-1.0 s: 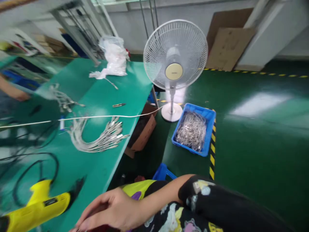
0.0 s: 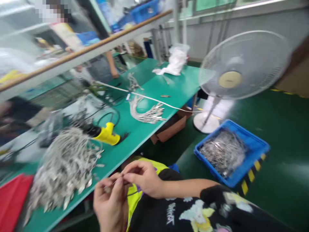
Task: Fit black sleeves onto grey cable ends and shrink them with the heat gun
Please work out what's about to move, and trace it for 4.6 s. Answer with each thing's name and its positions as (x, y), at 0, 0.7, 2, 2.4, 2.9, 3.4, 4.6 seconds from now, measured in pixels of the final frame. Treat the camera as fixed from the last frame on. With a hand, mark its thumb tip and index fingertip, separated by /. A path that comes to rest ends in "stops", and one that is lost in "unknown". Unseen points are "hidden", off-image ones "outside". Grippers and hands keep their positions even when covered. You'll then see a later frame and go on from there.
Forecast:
grey braided cable: (112, 185) outside (32, 207) (33, 205) (32, 206) (32, 207) (27, 220)
small black sleeve: hidden hidden (53, 187) (54, 185) (53, 185) (53, 186) (48, 194)
left hand: (124, 177)/(113, 185) outside (49, 191)/(38, 196) (46, 189)/(39, 194) (41, 190)/(42, 194) (42, 191)/(41, 196) (37, 204)/(25, 209)
right hand: (126, 177)/(125, 173) (91, 219)/(90, 215) (55, 187)/(55, 184) (56, 185)/(56, 182) (54, 186)/(55, 183) (54, 187)/(54, 184) (47, 194)/(51, 191)

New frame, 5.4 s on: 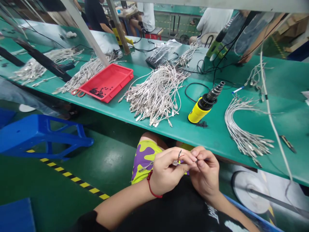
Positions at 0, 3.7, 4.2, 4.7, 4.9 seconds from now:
grey braided cable: (175, 162) hidden hidden (183, 139) (180, 145)

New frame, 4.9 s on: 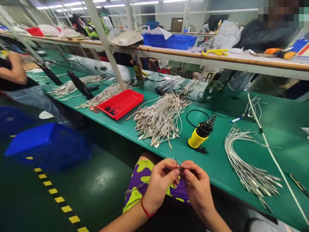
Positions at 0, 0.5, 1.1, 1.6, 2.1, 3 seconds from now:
left hand: (181, 170)/(178, 169) (182, 174)/(179, 174) (183, 173)/(180, 170) (183, 172)/(179, 169) (181, 170)/(181, 164) (179, 167)/(179, 161)
right hand: (186, 171)/(187, 168) (184, 173)/(186, 171) (187, 170)/(188, 170) (186, 169)/(187, 169) (185, 170)/(188, 160) (182, 170)/(178, 169)

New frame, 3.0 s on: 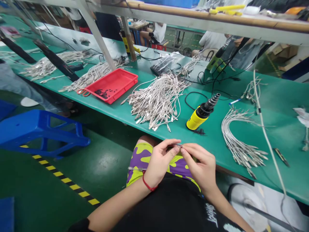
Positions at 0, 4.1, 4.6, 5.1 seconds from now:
grey braided cable: (177, 146) hidden (239, 117) (233, 119)

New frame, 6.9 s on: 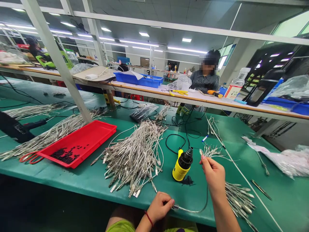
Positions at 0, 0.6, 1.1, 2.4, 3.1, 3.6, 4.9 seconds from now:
grey braided cable: (204, 208) (202, 208) (202, 208) (204, 207) (220, 217) (217, 204) (213, 197)
left hand: (176, 201)/(167, 210) (175, 200)/(167, 210) (176, 201)/(168, 212) (175, 200)/(167, 211) (186, 208)/(185, 213) stops
right hand: (203, 156)/(201, 165) (201, 155)/(198, 165) (197, 156)/(196, 164) (200, 157)/(199, 165) (212, 165)/(210, 164) (200, 165)/(198, 167) (197, 154)/(198, 157)

